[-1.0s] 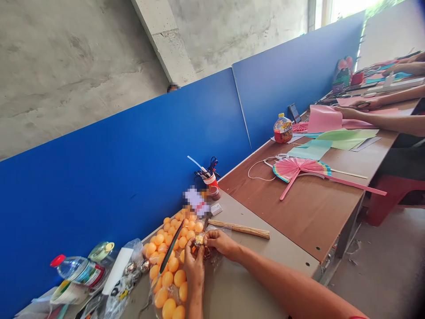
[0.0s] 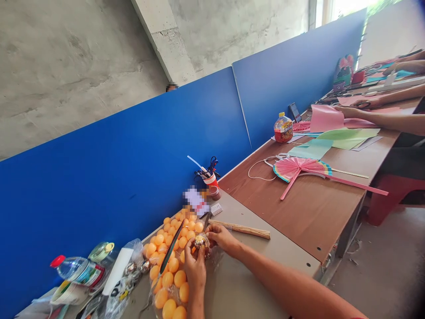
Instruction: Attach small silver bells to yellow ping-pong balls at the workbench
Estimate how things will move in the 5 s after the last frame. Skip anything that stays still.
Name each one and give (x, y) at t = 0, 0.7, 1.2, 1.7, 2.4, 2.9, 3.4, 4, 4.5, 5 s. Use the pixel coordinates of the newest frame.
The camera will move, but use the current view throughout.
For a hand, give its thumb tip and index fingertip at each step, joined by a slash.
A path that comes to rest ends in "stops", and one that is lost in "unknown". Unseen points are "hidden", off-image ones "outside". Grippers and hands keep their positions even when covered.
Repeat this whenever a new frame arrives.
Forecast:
right hand: (207, 236)/(207, 235) (210, 248)/(206, 251) (213, 253)/(211, 254) (209, 255)/(208, 255) (213, 242)/(208, 241) (204, 240)/(205, 238) (202, 235)/(206, 237) (202, 237)/(208, 239) (204, 239)/(204, 238) (205, 241)/(206, 241)

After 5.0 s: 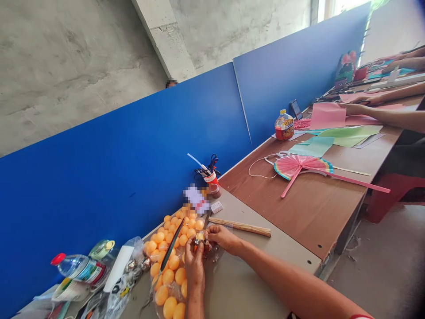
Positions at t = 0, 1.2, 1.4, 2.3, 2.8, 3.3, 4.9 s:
yellow ping-pong ball with silver bells: (199, 237) (200, 238) (201, 238) (190, 239) (194, 239) (194, 239) (199, 239)
left hand: (201, 240)/(195, 234) (200, 241)/(194, 233) (201, 241)/(195, 233) (190, 241)/(186, 236) (194, 240)/(191, 234) (194, 240)/(190, 233) (200, 241)/(195, 232)
right hand: (205, 239)/(207, 239) (207, 242)/(208, 244) (208, 242)/(208, 244) (210, 245)/(205, 245) (206, 253)/(208, 254) (206, 235)/(209, 234) (203, 240)/(207, 241)

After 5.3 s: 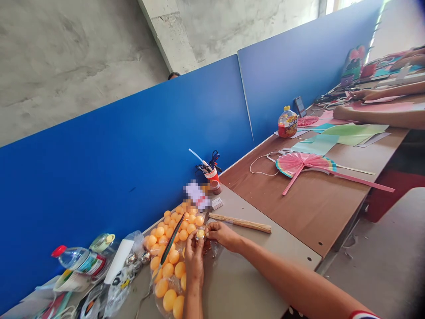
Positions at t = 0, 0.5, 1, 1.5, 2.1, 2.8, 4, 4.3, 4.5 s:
right hand: (205, 237)/(207, 236) (206, 237)/(208, 235) (205, 232)/(208, 231) (207, 249)/(207, 250) (206, 256)/(206, 252) (206, 233)/(202, 234) (210, 228)/(211, 224) (203, 230)/(207, 231) (204, 233)/(205, 231)

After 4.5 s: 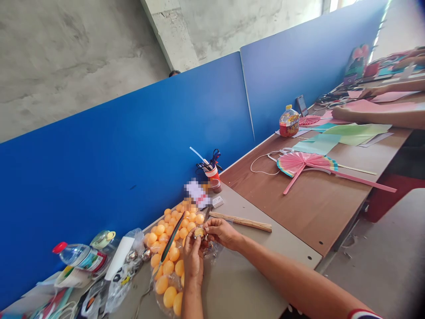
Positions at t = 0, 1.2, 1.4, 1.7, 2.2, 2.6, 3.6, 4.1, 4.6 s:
right hand: (204, 231)/(205, 229) (203, 236)/(207, 237) (203, 237)/(207, 237) (205, 237)/(206, 235) (205, 228)/(209, 230) (207, 249)/(208, 250) (205, 227)/(208, 229) (205, 224)/(210, 226) (204, 232)/(206, 231)

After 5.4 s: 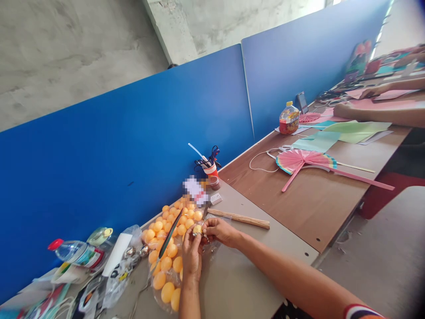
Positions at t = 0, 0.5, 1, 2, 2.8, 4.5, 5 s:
hammer with wooden handle: (236, 217) (236, 217) (236, 217) (237, 222) (235, 222) (208, 246) (208, 252)
right hand: (202, 233)/(205, 231) (205, 235)/(206, 235) (203, 225)/(208, 227) (225, 216)/(223, 216) (225, 218)/(223, 214) (213, 256)/(208, 256) (214, 259)/(210, 259)

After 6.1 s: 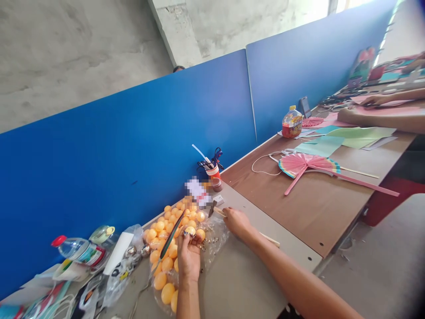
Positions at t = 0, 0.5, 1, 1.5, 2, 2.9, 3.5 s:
left hand: (189, 233)/(187, 227) (192, 233)/(189, 226) (193, 233)/(190, 224) (192, 233)/(189, 224) (192, 233)/(190, 225) (197, 231)/(195, 227) (200, 232)/(198, 224)
right hand: (227, 219)/(224, 217) (214, 243)/(213, 245) (213, 231)/(206, 234) (213, 232)/(207, 235) (214, 235)/(208, 238) (207, 224)/(206, 223) (203, 235)/(206, 234)

